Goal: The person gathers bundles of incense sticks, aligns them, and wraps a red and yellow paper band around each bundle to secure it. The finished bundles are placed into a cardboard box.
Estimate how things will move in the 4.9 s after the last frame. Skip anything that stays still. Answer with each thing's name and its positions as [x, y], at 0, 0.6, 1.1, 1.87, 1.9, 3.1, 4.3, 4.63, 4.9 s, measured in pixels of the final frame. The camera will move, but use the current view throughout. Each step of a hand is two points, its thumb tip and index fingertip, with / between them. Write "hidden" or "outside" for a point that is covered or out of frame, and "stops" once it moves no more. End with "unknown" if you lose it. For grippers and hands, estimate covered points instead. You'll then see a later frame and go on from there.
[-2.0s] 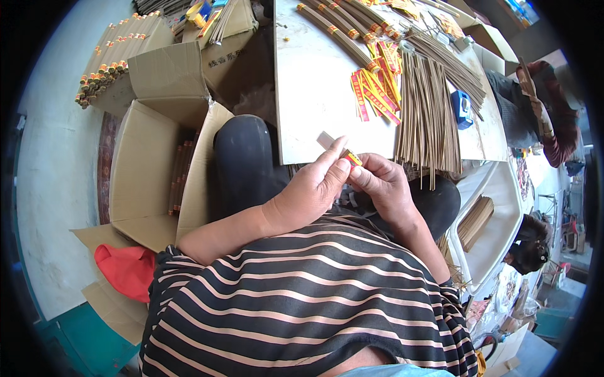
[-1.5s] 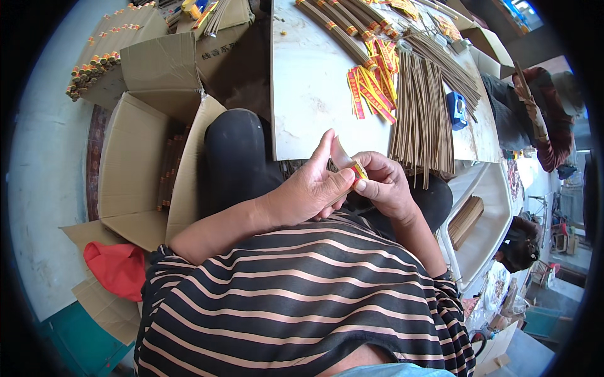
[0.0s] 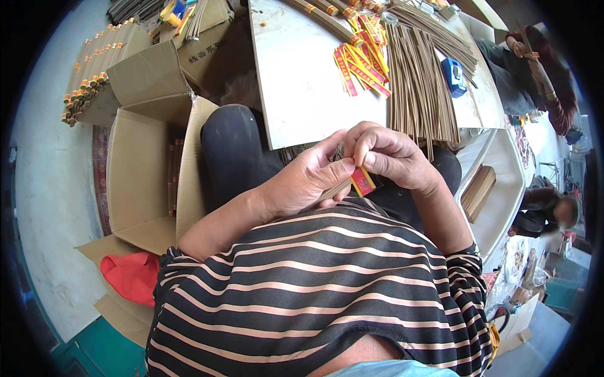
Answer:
banded incense stick bundle: [334, 191] [327, 164] [319, 175] [312, 181] [312, 181] [313, 177] [322, 153] stops
red and yellow paper band: [361, 181] [344, 142] [342, 142] [344, 139] [344, 139] [345, 143] [340, 131] stops
left hand: [352, 155]/[355, 138] [338, 143]/[346, 148] [332, 135]/[345, 154] [333, 137]/[345, 157] [334, 139]/[345, 159] [337, 137]/[345, 154] [338, 124]/[339, 140] stops
right hand: [366, 161]/[360, 166] [344, 157]/[349, 163] [339, 155]/[355, 155] [337, 152]/[347, 140] [337, 151]/[348, 140] [359, 118]/[351, 136] [454, 80]/[454, 84] [461, 90]/[460, 93] [458, 95]/[460, 99]

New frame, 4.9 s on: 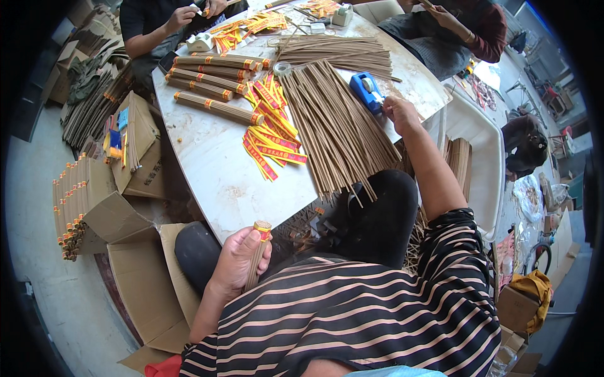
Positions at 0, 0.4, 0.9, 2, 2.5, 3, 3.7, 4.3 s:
banded incense stick bundle: [256, 258] [258, 255] [253, 264] [255, 269] [259, 263] [254, 277] stops
red and yellow paper band: [262, 231] [265, 228] [260, 232] [261, 240] [265, 237] [262, 237] [265, 242] [257, 251]
left hand: [256, 230]/[268, 238] [259, 226]/[271, 236] [263, 234]/[272, 238] [274, 253]/[272, 244] [277, 249]/[275, 241] [260, 248]/[274, 247] [250, 241]/[270, 230] [240, 251]/[266, 222]
right hand: [383, 103]/[387, 106] [382, 104]/[384, 108] [357, 153]/[355, 160] [267, 250]/[276, 247] [269, 246]/[286, 241] [265, 247]/[282, 241] [268, 250]/[275, 247] [267, 263]/[271, 248]

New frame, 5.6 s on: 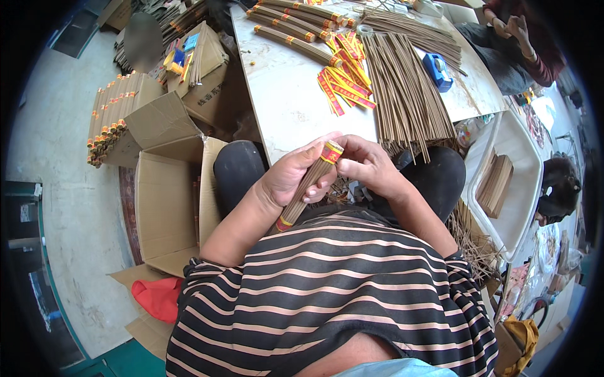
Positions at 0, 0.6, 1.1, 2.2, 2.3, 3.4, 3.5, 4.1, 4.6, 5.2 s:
banded incense stick bundle: [308, 187] [313, 177] [318, 185] [194, 129] [162, 138] [203, 208] [203, 209] hidden hidden hidden
red and yellow paper band: [330, 153] [325, 155] [327, 167] [266, 204] [223, 199] hidden hidden hidden hidden hidden
left hand: [318, 140]/[344, 139] [317, 144]/[336, 138] [320, 152]/[349, 156] [175, 122]/[196, 103] [149, 133]/[160, 116] [208, 205]/[203, 202] [211, 206]/[206, 205] [178, 182]/[175, 179] [245, 116]/[245, 108] [403, 137]/[399, 122]
right hand: [336, 161]/[324, 153] [336, 167]/[325, 158] [341, 181]/[332, 177] [268, 183]/[269, 175] [267, 178]/[268, 165] [280, 153]/[293, 156] [281, 154]/[292, 156] [345, 127]/[349, 125] [416, 107]/[439, 100] [416, 105]/[431, 103]

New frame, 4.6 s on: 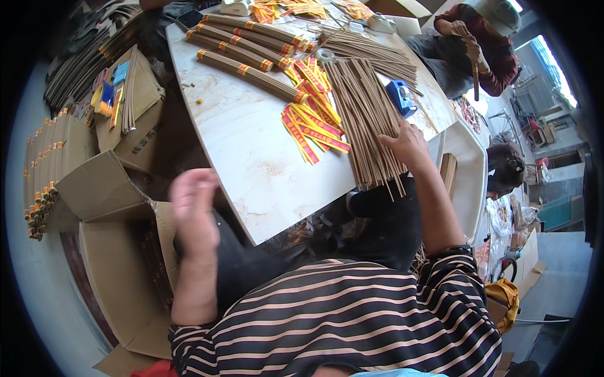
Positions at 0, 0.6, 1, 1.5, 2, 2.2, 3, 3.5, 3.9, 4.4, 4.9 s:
thick bunch of loose incense sticks: [377, 123] [383, 116] [380, 113] [389, 104] [379, 139] [333, 144] [275, 124] [291, 140] [272, 139] [290, 140] [273, 190]
left hand: [206, 181]/[205, 171] [375, 173]/[366, 156] [377, 163]/[370, 147] [379, 168]/[369, 148] [371, 115]/[370, 99] [341, 77]/[332, 69] [317, 52]/[300, 60] [329, 55]/[310, 67] [302, 71]/[282, 75] [339, 108]/[321, 114] [248, 104]/[251, 133]
right hand: [382, 138]/[402, 127] [380, 135]/[393, 129] [378, 131]/[387, 127] [392, 119]/[395, 115] [393, 182]/[387, 173] [351, 213]/[343, 196] [270, 166]/[262, 145] [283, 139]/[304, 130] [497, 174]/[503, 158] [426, 203]/[427, 188] [302, 252]/[298, 239]

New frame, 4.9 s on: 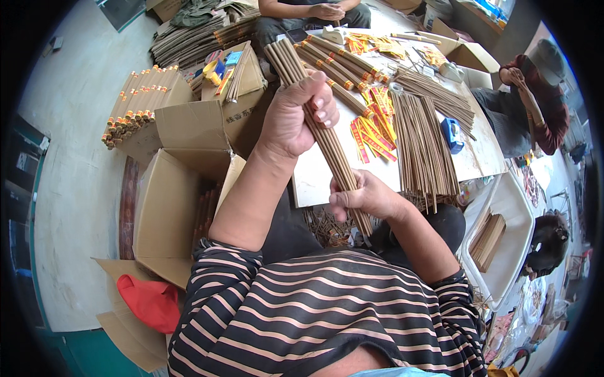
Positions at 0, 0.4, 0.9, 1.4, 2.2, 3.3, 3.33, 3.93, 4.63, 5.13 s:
thick bunch of loose incense sticks: [322, 134] [317, 144] [330, 116] [309, 132] [314, 139] [330, 147] stops
thin bunch of loose incense sticks: hidden hidden hidden hidden hidden [431, 151] [431, 151] [439, 143] [438, 145] [354, 136]
left hand: [316, 72]/[316, 88] [316, 99]/[313, 109] [352, 112]/[341, 113] [305, 81]/[301, 97] [310, 99]/[308, 118] [330, 119]/[327, 132] [330, 119]/[327, 133] [332, 121]/[329, 132] [333, 121]/[330, 131] [333, 119]/[342, 123]
right hand: [329, 199]/[330, 194] [322, 194]/[335, 192] [325, 160]/[334, 154] [315, 188]/[323, 184] [326, 197]/[334, 197] [424, 161]/[434, 164] [425, 161]/[434, 164] [437, 149]/[439, 156] [432, 149]/[439, 154] [363, 146]/[358, 153]

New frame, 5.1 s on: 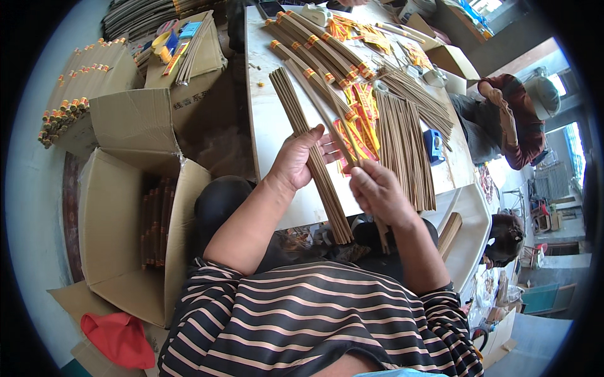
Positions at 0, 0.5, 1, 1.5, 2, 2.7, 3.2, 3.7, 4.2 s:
thick bunch of loose incense sticks: [311, 156] [300, 133] [321, 93] [316, 102] [305, 153] [326, 192] [312, 174] [317, 197] [323, 203]
thin bunch of loose incense sticks: [343, 151] [310, 129] hidden hidden hidden hidden hidden hidden hidden
left hand: [318, 126]/[327, 130] [321, 120]/[319, 115] [362, 110]/[354, 89] [358, 103]/[349, 100] [312, 78]/[306, 87] [331, 131]/[323, 131] [322, 115]/[312, 123] [314, 113]/[303, 127] [328, 126]/[319, 142]
right hand: [357, 168]/[348, 173] [321, 162]/[323, 158] [292, 144]/[306, 112] [291, 148]/[301, 116] [308, 213]/[311, 200] [322, 241]/[327, 237] [312, 229]/[321, 223] [314, 247]/[322, 238] [322, 255]/[326, 247]

